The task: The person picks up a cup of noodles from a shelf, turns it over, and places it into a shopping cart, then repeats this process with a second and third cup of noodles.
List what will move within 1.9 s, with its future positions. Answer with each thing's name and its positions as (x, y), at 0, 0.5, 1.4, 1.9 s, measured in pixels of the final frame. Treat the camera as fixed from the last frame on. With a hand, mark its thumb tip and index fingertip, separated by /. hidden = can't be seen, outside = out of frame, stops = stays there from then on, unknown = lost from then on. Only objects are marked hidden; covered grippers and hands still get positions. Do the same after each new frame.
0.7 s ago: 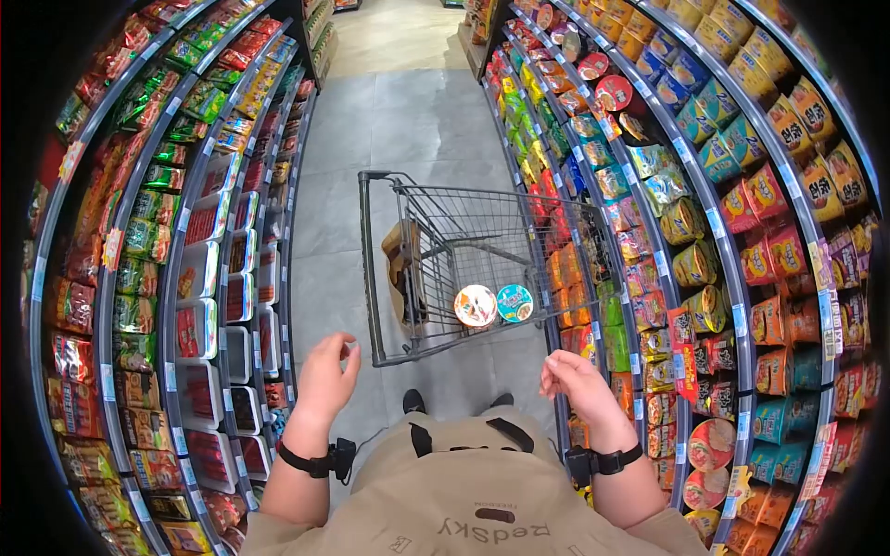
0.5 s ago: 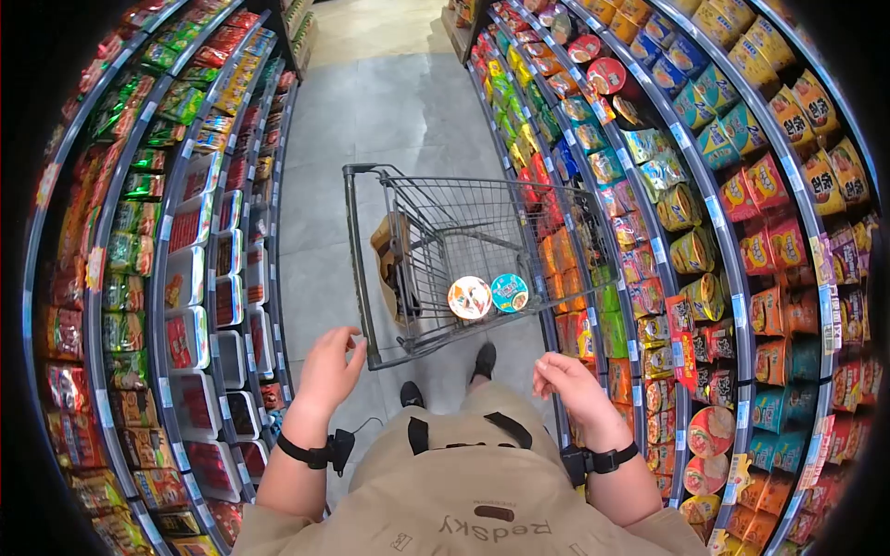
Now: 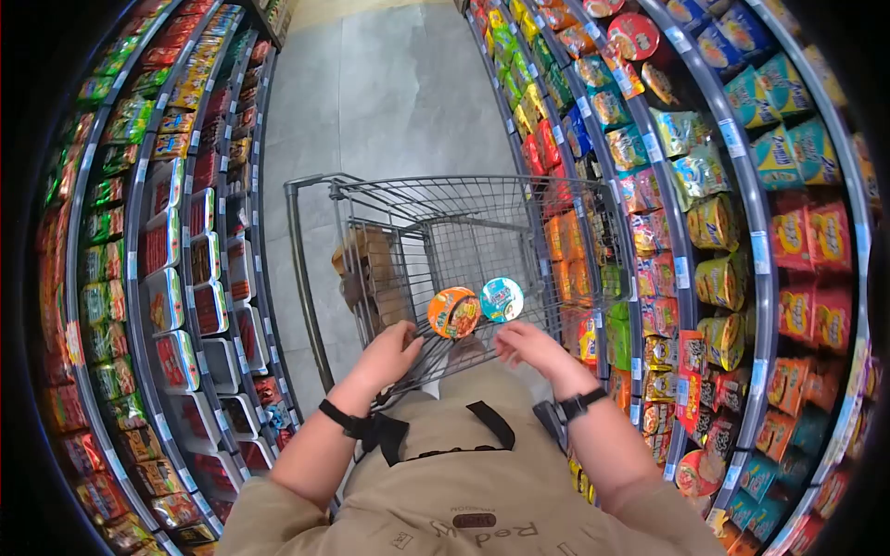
orange noodle cup: (453, 313) (454, 315) (459, 370) (456, 476)
left hand: (420, 341)/(413, 329) (443, 318)/(432, 313) (442, 424)/(440, 324) (429, 511)/(438, 429)
right hand: (499, 331)/(496, 344) (469, 319)/(477, 322) (517, 366)/(505, 391) (498, 530)/(490, 504)

